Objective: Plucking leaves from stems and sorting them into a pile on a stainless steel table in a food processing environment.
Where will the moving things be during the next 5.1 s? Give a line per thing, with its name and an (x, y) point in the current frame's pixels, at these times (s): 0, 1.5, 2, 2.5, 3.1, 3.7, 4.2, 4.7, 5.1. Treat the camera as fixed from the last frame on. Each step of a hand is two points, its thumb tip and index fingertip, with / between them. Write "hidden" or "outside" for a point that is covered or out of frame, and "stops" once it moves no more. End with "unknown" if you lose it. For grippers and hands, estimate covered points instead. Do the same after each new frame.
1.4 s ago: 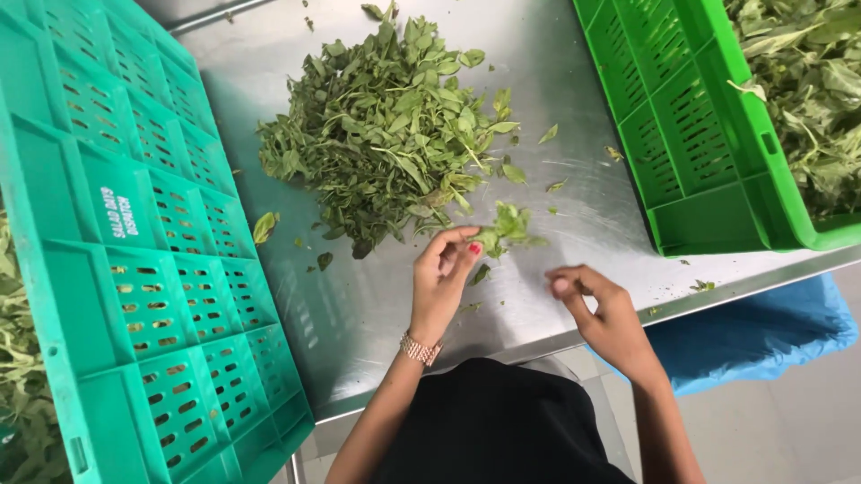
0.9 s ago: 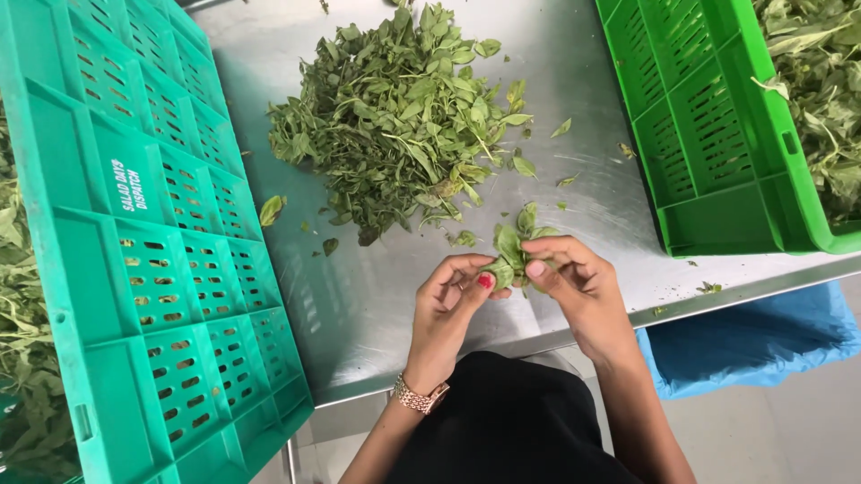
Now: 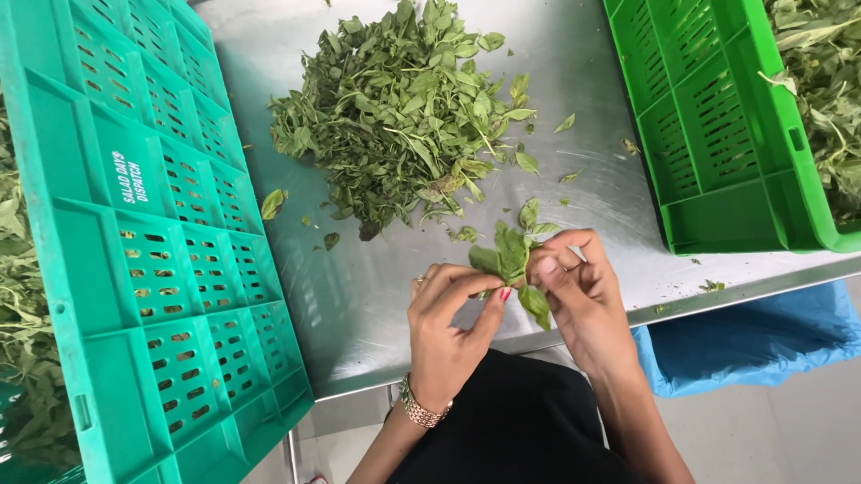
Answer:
small leafy basil sprig: (511, 265) (503, 288) (525, 289) (712, 361) hidden hidden hidden hidden hidden
large basil sprig with thick stem: hidden hidden hidden hidden hidden (455, 194) (491, 212) (494, 240) (454, 286)
left hand: (501, 294)/(497, 281) (492, 292)/(500, 287) (517, 297)/(527, 295) (437, 233)/(445, 219) (404, 132)/(398, 126) (430, 156)/(418, 166) (448, 178)/(447, 191) (463, 210)/(469, 214) (453, 266)/(472, 258)
right hand: (544, 266)/(543, 251) outside (536, 302)/(529, 290) (724, 358)/(723, 349) (644, 324)/(653, 304) (571, 293)/(571, 272) (533, 277)/(529, 261) (516, 258)/(498, 236) (480, 292)/(475, 282)

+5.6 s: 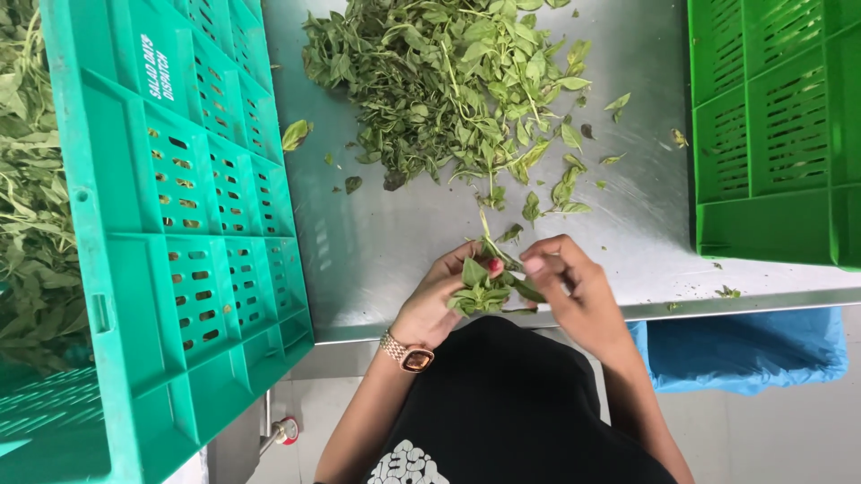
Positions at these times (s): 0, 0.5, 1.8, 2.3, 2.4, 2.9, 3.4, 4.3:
large basil sprig with thick stem: (487, 277) (515, 286) (510, 264) (489, 294) (493, 297) (489, 297) (494, 278) (497, 291)
left hand: (486, 271)/(496, 260) (514, 281)/(506, 244) (497, 283)/(501, 272) (488, 274)/(500, 262) (489, 278)/(502, 264) (489, 278)/(496, 272) (483, 261)/(481, 255) (501, 270)/(503, 266)
right hand: (531, 268)/(526, 261) (522, 267)/(537, 258) (519, 278)/(526, 279) (549, 253)/(525, 260) (521, 279)/(507, 280) (511, 309)/(515, 299) (551, 263)/(540, 257) (509, 299)/(510, 294)

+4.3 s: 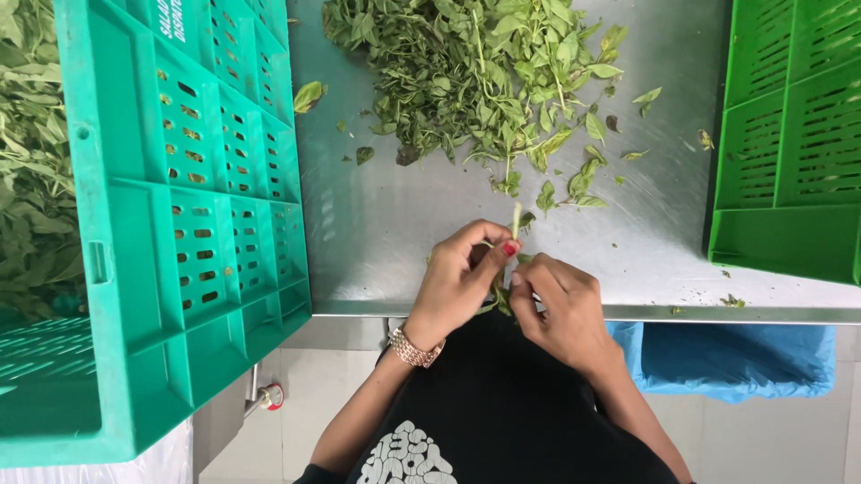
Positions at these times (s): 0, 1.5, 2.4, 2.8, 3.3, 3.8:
large basil sprig with thick stem: (507, 273) (488, 260) (459, 244) (517, 288) (512, 275) (502, 276)
left hand: (513, 252)/(515, 249) (468, 222)/(477, 212) (439, 211)/(445, 201) (528, 251)/(535, 245) (494, 224)/(501, 220) (505, 224)/(522, 225)
right hand: (519, 282)/(521, 277) (501, 304)/(520, 290) (675, 311)/(686, 306) (519, 282)/(509, 277) (517, 284)/(490, 256) (494, 278)/(484, 292)

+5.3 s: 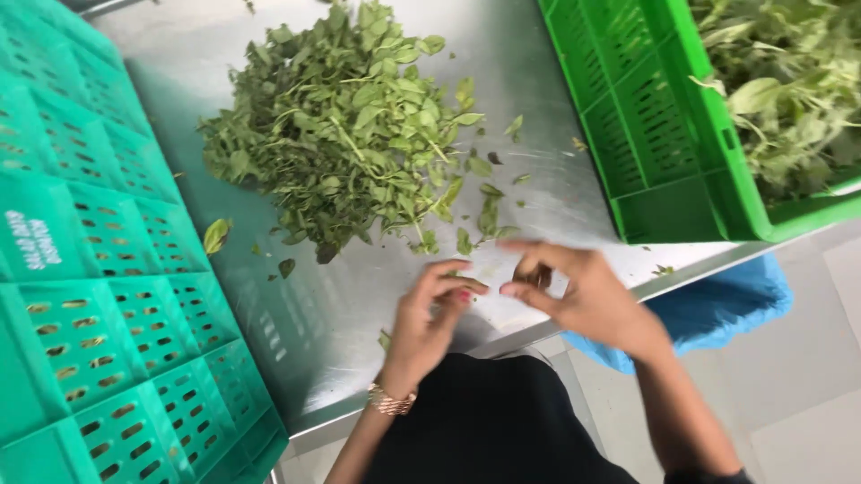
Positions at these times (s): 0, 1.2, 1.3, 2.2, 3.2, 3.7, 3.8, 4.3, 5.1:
thin basil sprig with broad leaf: hidden hidden (425, 134) (465, 294) (459, 309) (442, 306) (443, 299) (467, 287) hidden
left hand: (459, 290)/(459, 261) (437, 154)/(442, 144) (420, 144)/(419, 133) (455, 255)/(472, 236) (449, 261)/(470, 248) (454, 264)/(480, 254) (444, 260)/(468, 246) (447, 255)/(462, 240) (390, 344)/(375, 341)
right hand: (509, 294)/(505, 264) (659, 315)/(667, 298) (653, 308)/(660, 288) (483, 296)/(468, 290) (476, 293)/(460, 305) (485, 317)/(482, 316) (550, 278)/(538, 277) (655, 230)/(649, 233) (676, 334)/(682, 325)

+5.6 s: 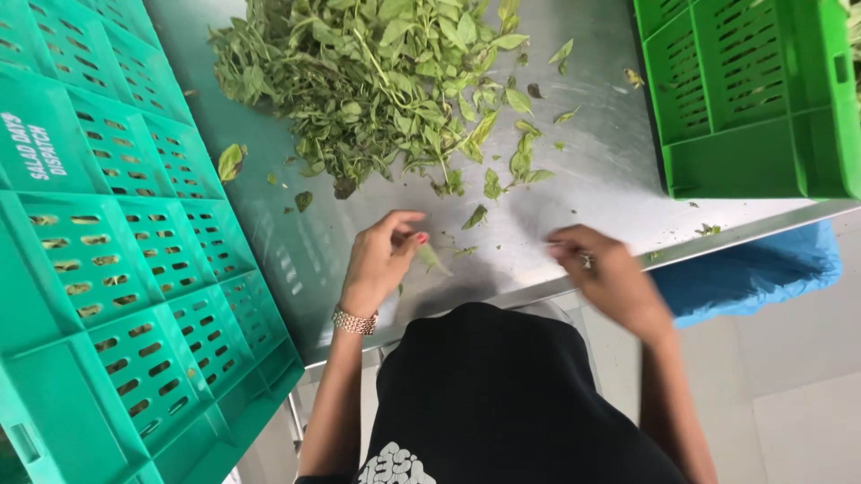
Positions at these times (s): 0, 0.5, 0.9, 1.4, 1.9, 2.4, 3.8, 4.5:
oval basil leaf: (518, 101) (518, 101) (534, 75) hidden hidden hidden hidden hidden
left hand: (422, 238)/(416, 223) (455, 194)/(458, 178) (443, 201)/(456, 192) (418, 89)/(428, 75) (440, 17)/(419, 11) (430, 9)/(413, 5) (530, 230)/(510, 194) (499, 194)/(492, 172)
right hand: (557, 256)/(553, 236) (530, 155)/(527, 133) (533, 86)/(538, 74) (727, 45)/(743, 14) outside outside (634, 219)/(640, 212) (577, 216)/(576, 165)

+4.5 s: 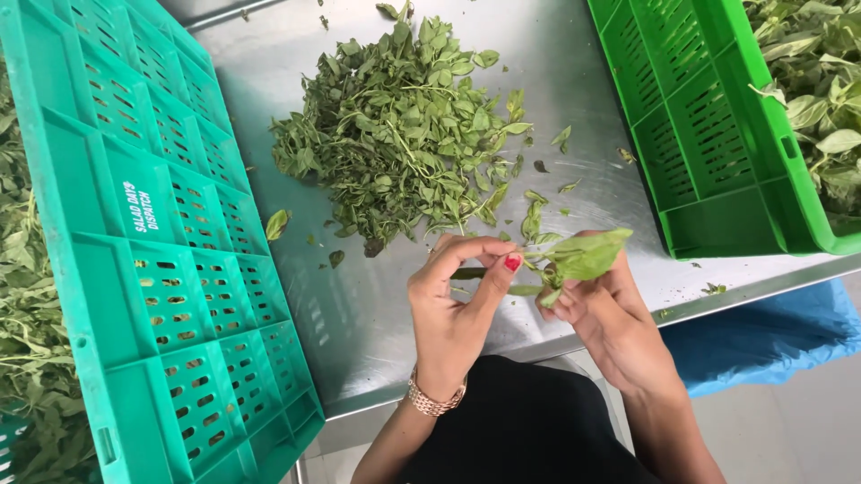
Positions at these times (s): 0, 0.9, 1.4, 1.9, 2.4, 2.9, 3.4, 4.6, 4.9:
basil sprig with large leaves: (568, 261) (849, 83) hidden hidden hidden hidden hidden hidden hidden
long basil stem with wilted leaves: hidden hidden hidden hidden (464, 158) (509, 221) (525, 249) (505, 245) (507, 252)
left hand: (511, 263)/(505, 246) (482, 244)/(474, 218) (451, 206)/(454, 193) (414, 147)/(405, 159) (442, 144)/(446, 137) (514, 203)/(512, 199) (527, 236)/(543, 233) (495, 214)/(513, 203) (502, 217)/(515, 225)
right hand: (577, 282)/(574, 240) outside outside/(850, 86) (582, 271)/(574, 262) (542, 270)/(529, 262) (551, 199)/(541, 184) (561, 196)/(543, 208) (537, 223)/(517, 236) (513, 246)/(506, 251)

